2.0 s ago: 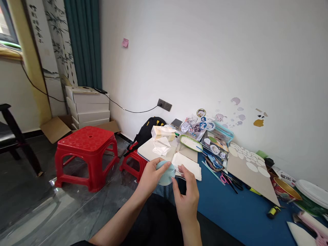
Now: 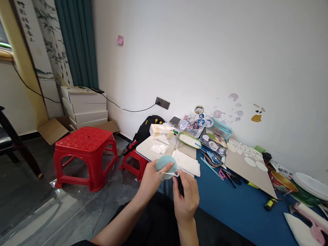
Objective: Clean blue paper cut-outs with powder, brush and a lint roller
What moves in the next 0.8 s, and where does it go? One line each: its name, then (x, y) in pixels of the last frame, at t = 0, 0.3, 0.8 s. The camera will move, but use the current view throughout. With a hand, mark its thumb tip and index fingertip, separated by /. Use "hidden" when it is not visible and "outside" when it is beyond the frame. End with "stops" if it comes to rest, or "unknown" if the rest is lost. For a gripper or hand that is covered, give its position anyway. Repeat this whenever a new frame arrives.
left hand: (174, 163)/(170, 170) (175, 164)/(173, 170) (178, 169)/(174, 172)
right hand: (176, 179)/(178, 171) (177, 177)/(184, 166) (179, 178)/(177, 176)

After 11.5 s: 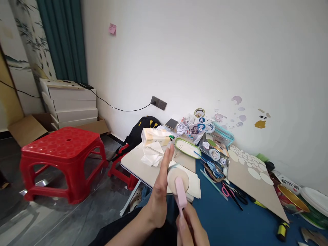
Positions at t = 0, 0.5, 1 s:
light blue paper circle: (172, 167) (185, 169) (184, 173)
left hand: (157, 194)/(172, 154) (177, 216)/(187, 166) (171, 190)/(182, 161)

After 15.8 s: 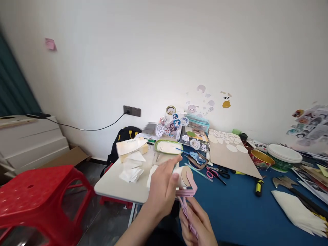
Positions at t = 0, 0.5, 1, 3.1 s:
pink lint roller: (184, 184) (167, 205) (173, 201) (179, 200)
left hand: (185, 180)/(183, 157) (143, 222)/(164, 175) (150, 211)/(165, 178) outside/(170, 187)
right hand: (188, 199)/(179, 190) (178, 240)/(169, 214) (185, 234)/(178, 212) (183, 245)/(181, 222)

